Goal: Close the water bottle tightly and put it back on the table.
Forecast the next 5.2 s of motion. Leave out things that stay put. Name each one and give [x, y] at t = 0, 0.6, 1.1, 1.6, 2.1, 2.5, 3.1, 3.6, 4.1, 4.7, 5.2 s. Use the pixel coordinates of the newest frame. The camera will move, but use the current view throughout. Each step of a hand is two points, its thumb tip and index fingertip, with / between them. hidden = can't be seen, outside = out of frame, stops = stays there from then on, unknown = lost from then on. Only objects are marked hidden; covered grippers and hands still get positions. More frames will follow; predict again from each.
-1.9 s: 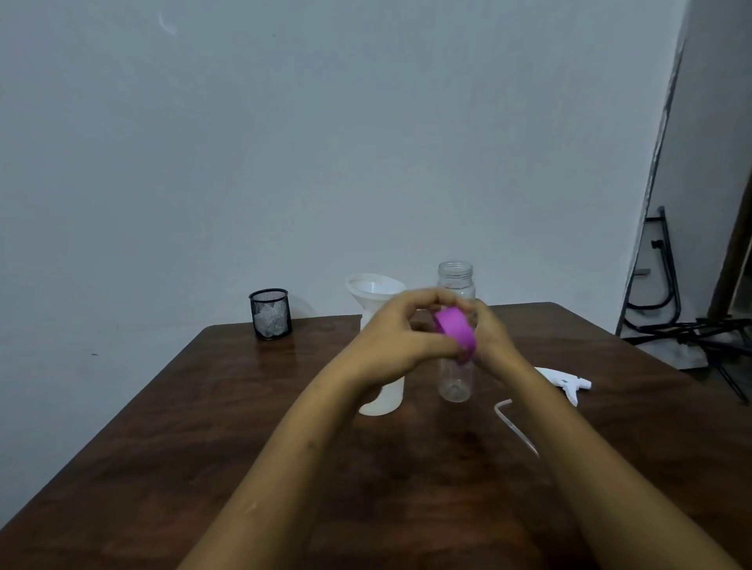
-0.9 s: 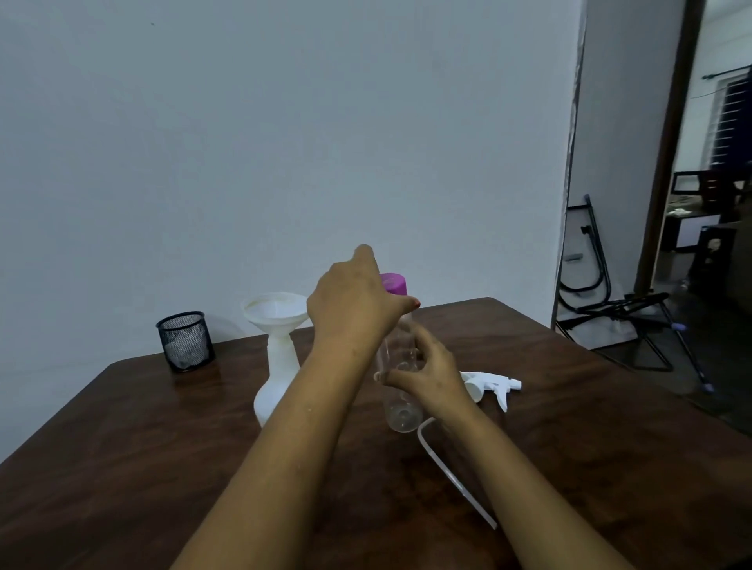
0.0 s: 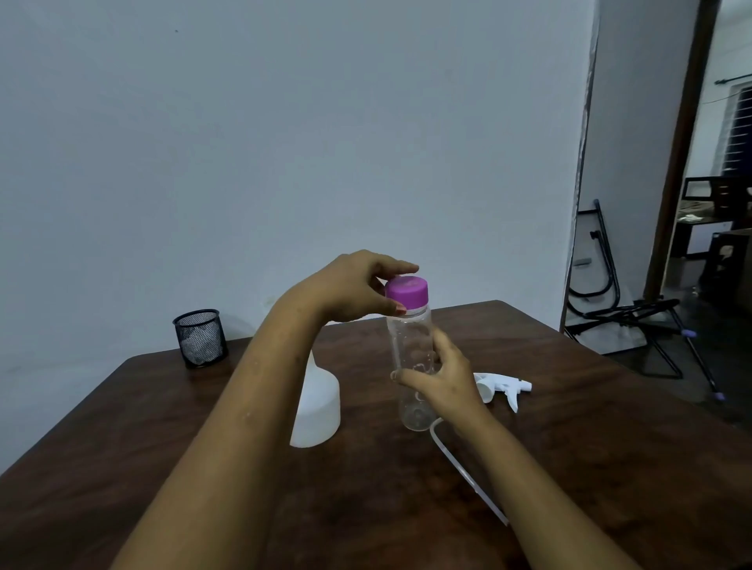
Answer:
purple bottle cap: [408, 291] [403, 286] [403, 292] [395, 280] [404, 293] [388, 288] [383, 291] [392, 286] [390, 288] [381, 296] [381, 277]
clear water bottle: [414, 362] [413, 360] [419, 356] [429, 326] [425, 337] [418, 331] [415, 333] [420, 328] [419, 331] [410, 338] [408, 327]
left hand: [405, 308]/[418, 263] [429, 290]/[380, 283] [412, 310]/[419, 274] [420, 279]/[375, 291] [406, 322]/[420, 305] [391, 316]/[412, 280] [402, 291]/[384, 296] [411, 238]/[389, 243] [390, 314]/[437, 285] [398, 292]/[395, 281] [407, 285]/[394, 269]
right hand: [390, 372]/[408, 322] [391, 374]/[406, 327] [396, 370]/[417, 316] [429, 350]/[447, 302] [400, 358]/[433, 318] [401, 358]/[428, 320] [407, 358]/[429, 318] [403, 356]/[433, 319] [402, 357]/[432, 320] [401, 363]/[423, 326] [388, 361]/[419, 318]

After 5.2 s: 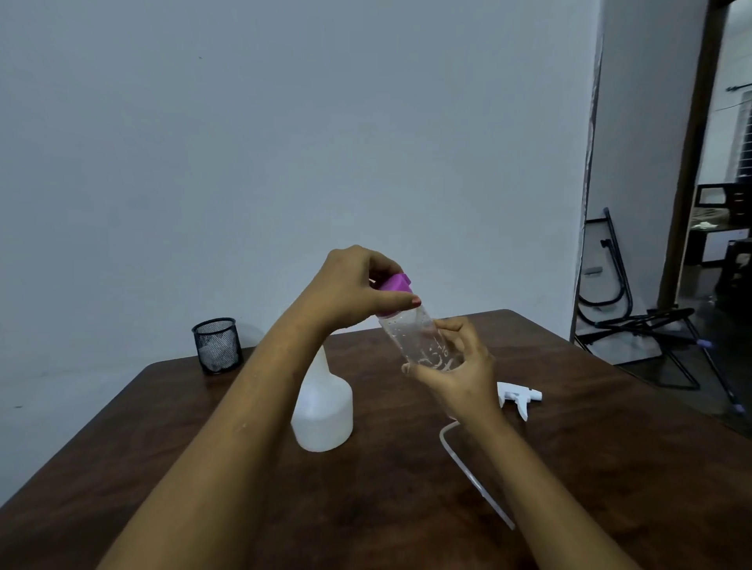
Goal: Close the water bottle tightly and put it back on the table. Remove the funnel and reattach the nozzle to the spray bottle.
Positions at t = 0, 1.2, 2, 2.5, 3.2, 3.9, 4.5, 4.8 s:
purple bottle cap: [395, 289] [394, 259] [384, 255] stops
clear water bottle: [419, 336] [396, 303] [388, 297] stops
white funnel: [308, 314] [308, 314] [308, 314] [323, 322] [317, 292] [294, 281] [347, 328] [338, 333]
white spray bottle: [322, 408] [322, 398] [319, 383] [332, 414] [327, 415] [327, 415] [326, 408] [305, 393]
left hand: [418, 296]/[405, 281] [334, 384]/[335, 365] [328, 370]/[329, 356] [347, 388]/[345, 373] [316, 379]/[302, 341] [316, 285]/[298, 253] [341, 399]/[342, 377] [317, 385]/[320, 364]
right hand: [400, 368]/[429, 327] [389, 309]/[404, 290] [377, 312]/[388, 296] [304, 341]/[297, 307] [299, 295]/[315, 264] [306, 276]/[323, 240] [356, 317]/[360, 307] [357, 318]/[353, 309]

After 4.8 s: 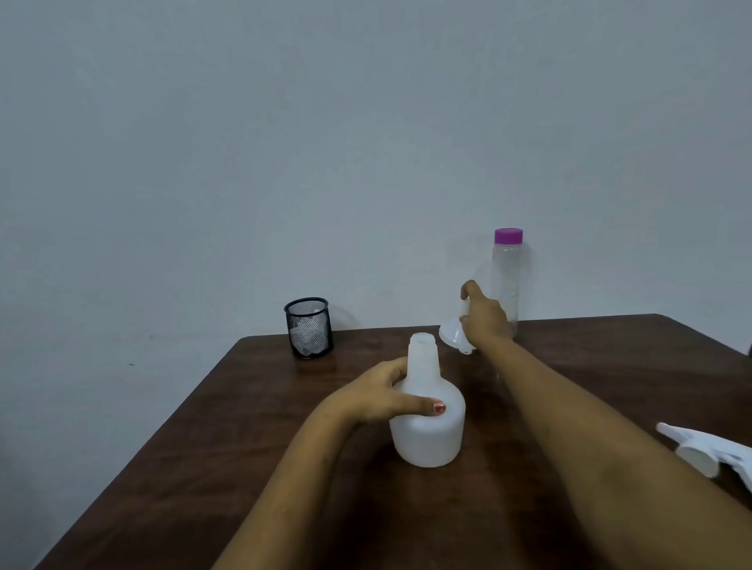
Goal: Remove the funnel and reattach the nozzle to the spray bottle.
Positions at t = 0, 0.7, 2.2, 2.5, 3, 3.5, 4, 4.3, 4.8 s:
white funnel: [457, 333] [451, 330] [477, 366] stops
white spray nozzle with tube: [712, 451] [712, 451] [680, 282] [713, 156] [677, 157] [667, 177] [661, 192] [667, 208] [579, 254]
white spray bottle: [427, 414] [423, 403] [535, 490] stops
left hand: [441, 403]/[439, 373] [438, 392]/[429, 360] [543, 415]/[512, 362] [554, 402]/[529, 339] [548, 342]/[562, 339] [513, 327]/[529, 335] [508, 344]/[518, 348] [519, 371]/[519, 355] [540, 404]/[510, 348]
right hand: [470, 312]/[466, 300] [474, 324]/[443, 304] [665, 298]/[726, 272] [678, 156]/outside [644, 159]/[697, 162] [639, 178]/[698, 182] [636, 193]/[698, 203] [630, 222]/[710, 195] [551, 319]/[640, 224]

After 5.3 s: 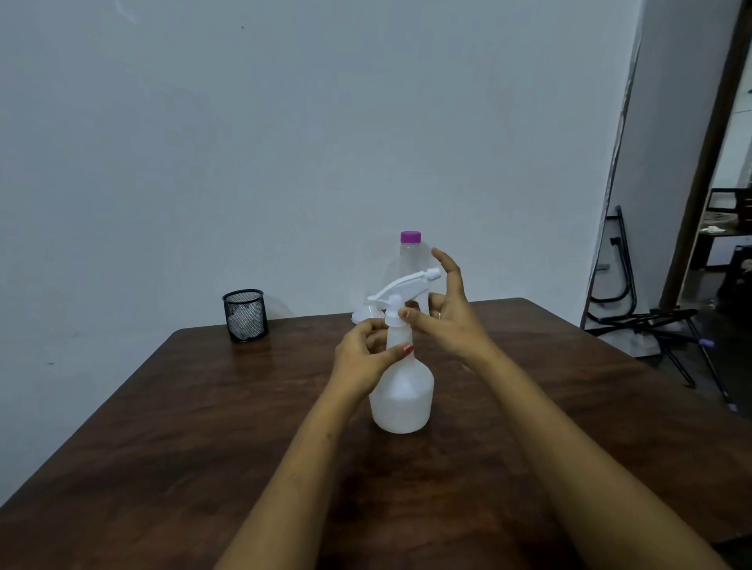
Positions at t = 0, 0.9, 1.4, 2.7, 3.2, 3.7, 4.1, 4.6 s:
white spray nozzle with tube: [405, 289] [406, 297] [403, 309] [389, 300] [388, 298] [388, 297] stops
left hand: [411, 343]/[395, 322] [408, 344]/[397, 317] [409, 348]/[390, 323] [405, 350]/[390, 327] [407, 347]/[378, 323] [407, 348]/[387, 313] [401, 356]/[401, 336] [420, 355]/[404, 329]
right hand: [400, 310]/[426, 252] [390, 313]/[393, 298] [409, 314]/[388, 309] [372, 330]/[387, 309] [401, 326]/[395, 317] [363, 324]/[368, 326] [369, 306]/[383, 327] [363, 312]/[368, 323]

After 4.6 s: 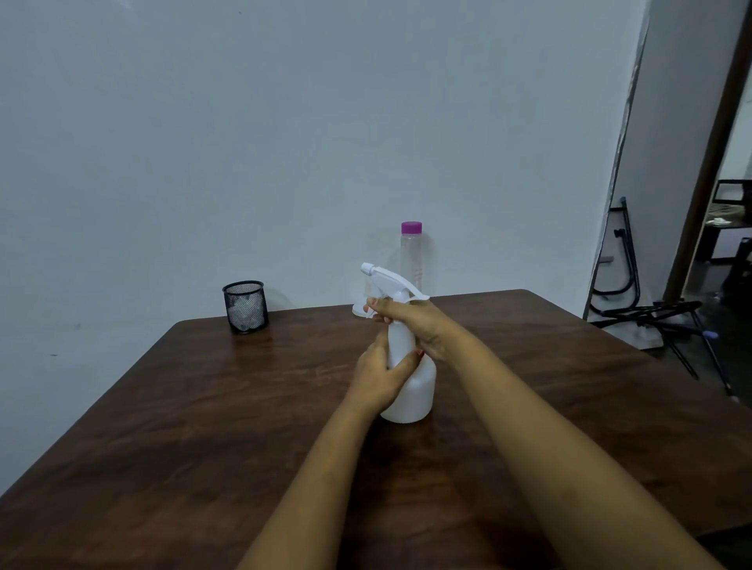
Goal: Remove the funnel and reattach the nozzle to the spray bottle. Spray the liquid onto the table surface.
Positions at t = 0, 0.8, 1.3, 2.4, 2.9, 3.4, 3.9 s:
white spray nozzle with tube: [392, 283] [393, 284] [395, 265] [552, 347] [562, 345] [573, 341] [558, 339]
white spray bottle: [409, 381] [406, 380] [406, 345] [621, 475] [626, 463] [603, 464] [580, 456]
left hand: [419, 344]/[404, 319] [430, 375]/[385, 345] [426, 340]/[393, 323] [625, 483]/[627, 473] [635, 479]/[634, 467] [574, 466]/[597, 468] [513, 323]/[530, 323]
right hand: [362, 301]/[367, 313] [362, 313]/[370, 306] [372, 292]/[370, 284] [523, 328]/[525, 360] [530, 329]/[535, 361] [538, 329]/[533, 342] [524, 336]/[517, 354]

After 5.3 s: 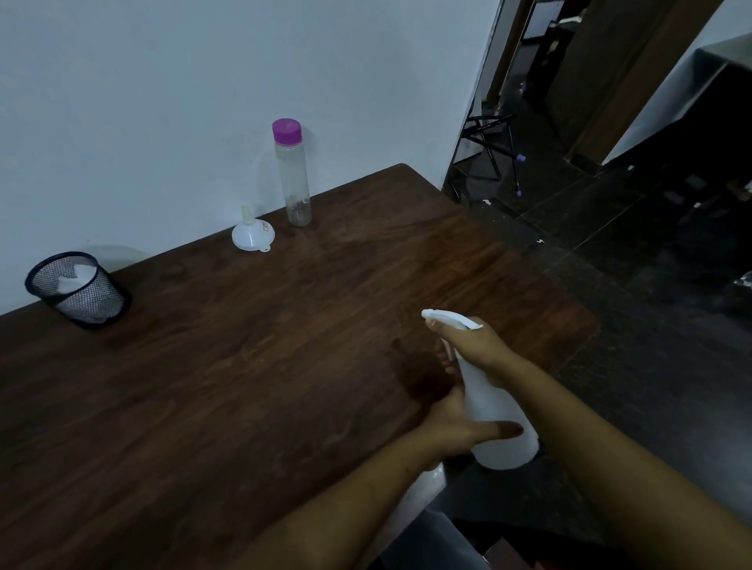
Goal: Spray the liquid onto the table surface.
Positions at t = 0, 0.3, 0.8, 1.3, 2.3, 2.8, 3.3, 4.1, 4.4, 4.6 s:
white spray nozzle with tube: [451, 321] [443, 319] [446, 322] [442, 322] [441, 321] [437, 324] [432, 329] [268, 375] [136, 507] [127, 540]
white spray bottle: [497, 418] [503, 416] [500, 421] [499, 419] [495, 417] [493, 418] [488, 424] [357, 459] [279, 520] [280, 515]
left hand: [525, 421]/[496, 375] [526, 409]/[498, 373] [521, 420]/[498, 381] [521, 419]/[498, 382] [512, 420]/[492, 385] [507, 422]/[486, 387] [505, 429]/[482, 391] [350, 467]/[339, 432] [282, 515]/[260, 486] [277, 496]/[253, 472]
right hand: [427, 316]/[421, 320] [419, 315]/[418, 321] [421, 320]/[418, 316] [417, 327]/[414, 321] [416, 325]/[414, 319] [415, 327]/[413, 325] [407, 332]/[403, 326] [235, 396]/[238, 402] [97, 556]/[139, 556] outside/[145, 566]

